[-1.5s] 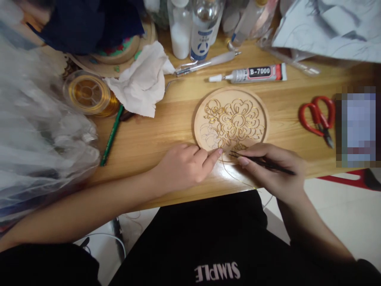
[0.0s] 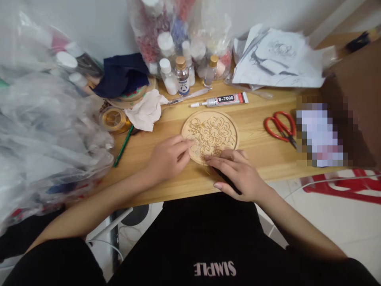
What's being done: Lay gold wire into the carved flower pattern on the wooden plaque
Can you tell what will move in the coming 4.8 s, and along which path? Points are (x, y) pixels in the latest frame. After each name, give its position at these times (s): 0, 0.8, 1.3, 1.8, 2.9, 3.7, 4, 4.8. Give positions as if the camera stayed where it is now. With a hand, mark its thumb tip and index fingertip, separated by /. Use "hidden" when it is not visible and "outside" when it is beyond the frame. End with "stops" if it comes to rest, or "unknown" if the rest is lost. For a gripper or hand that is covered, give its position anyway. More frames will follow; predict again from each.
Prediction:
black tweezers: (227, 180) (227, 177) (231, 160) (226, 157) (228, 158) stops
strand of gold wire: hidden hidden (211, 174) (209, 174) (212, 171) (217, 174) stops
left hand: (188, 147)/(196, 141) (202, 171)/(202, 155) (205, 172)/(202, 155) (206, 172)/(202, 155) (202, 179)/(204, 167) (218, 175)/(207, 157) stops
right hand: (214, 185)/(204, 162) (217, 185)/(205, 162) (220, 162)/(212, 153) (215, 161)/(206, 158) stops

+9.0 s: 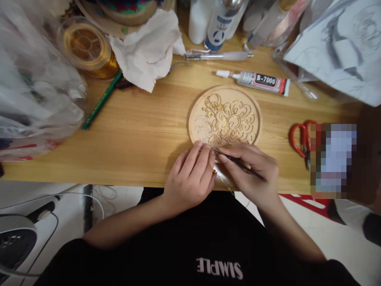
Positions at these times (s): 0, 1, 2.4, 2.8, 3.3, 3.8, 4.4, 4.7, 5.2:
round wooden plaque with flower pattern: (224, 124) (224, 124) (224, 124) (224, 124) (224, 124) (224, 124) (224, 126) (222, 128) (222, 144)
black tweezers: (240, 164) (241, 165) (237, 166) (237, 167) (236, 170) (236, 170) (289, 148) (272, 153) (257, 194)
strand of gold wire: (219, 176) (217, 180) (216, 179) (215, 179) (213, 179) (213, 180) (215, 182) (213, 181) (183, 176)
left hand: (214, 172)/(214, 152) (215, 172)/(214, 152) (215, 172)/(213, 153) (214, 172)/(213, 153) (212, 171)/(213, 153) (212, 172)/(212, 154) (214, 172)/(214, 154) (210, 173)/(213, 155) (190, 171)/(198, 158)
right hand: (221, 158)/(218, 153) (222, 159)/(220, 153) (220, 160)/(215, 156) (218, 159)/(217, 157) (219, 158)/(216, 156) (219, 159)/(215, 158) (276, 134)/(275, 121) (259, 143)/(256, 127) (248, 181)/(248, 169)

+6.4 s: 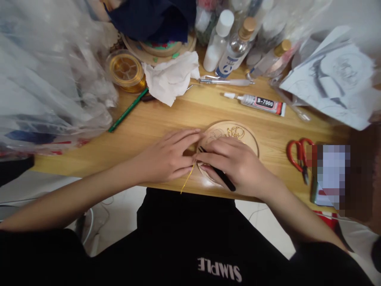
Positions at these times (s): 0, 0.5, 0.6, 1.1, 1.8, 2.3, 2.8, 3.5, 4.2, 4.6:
black tweezers: (218, 170) (205, 183) (215, 177) (250, 144) (247, 150) (247, 150) (246, 149) (244, 151) (245, 154) (260, 153)
left hand: (193, 166)/(195, 163) (193, 163)/(201, 153) (192, 164)/(199, 161) (193, 163)/(206, 160) (190, 163)/(205, 159) (204, 175)/(207, 157) (205, 173)/(206, 156) stops
right hand: (202, 166)/(195, 160) (191, 171)/(192, 172) (195, 169)/(192, 165) (226, 136)/(224, 137) (227, 141)/(222, 141) (229, 140)/(224, 139) (228, 139)/(223, 138) (226, 142)/(221, 139) (225, 143)/(219, 143) (239, 141)/(232, 137)

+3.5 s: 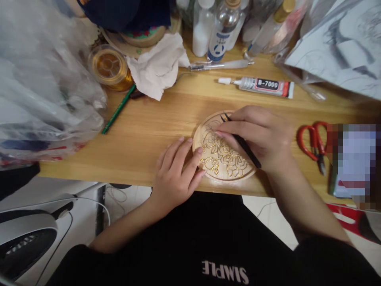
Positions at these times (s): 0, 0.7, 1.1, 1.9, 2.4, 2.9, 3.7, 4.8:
black tweezers: (242, 142) (242, 146) (258, 144) (228, 162) (226, 162) (224, 163) (225, 170) (275, 159)
left hand: (201, 168)/(202, 151) (200, 167)/(202, 150) (202, 167)/(201, 150) (203, 168)/(201, 151) (204, 168)/(200, 150) (203, 168)/(200, 150) (202, 167)/(199, 151) (200, 150)/(206, 134)
right hand: (221, 134)/(215, 131) (219, 135)/(213, 136) (234, 132)/(224, 127) (210, 159)/(203, 157) (211, 161)/(203, 157) (211, 160)/(205, 157) (213, 162)/(206, 161) (261, 146)/(264, 132)

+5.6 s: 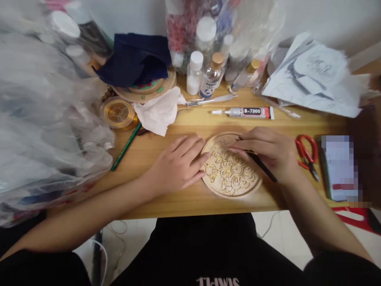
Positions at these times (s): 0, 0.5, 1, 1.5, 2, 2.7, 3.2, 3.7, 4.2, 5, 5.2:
black tweezers: (258, 161) (257, 161) (258, 161) (260, 161) (259, 160) (258, 160) (258, 160) (258, 160) (258, 159) (255, 176) (254, 181)

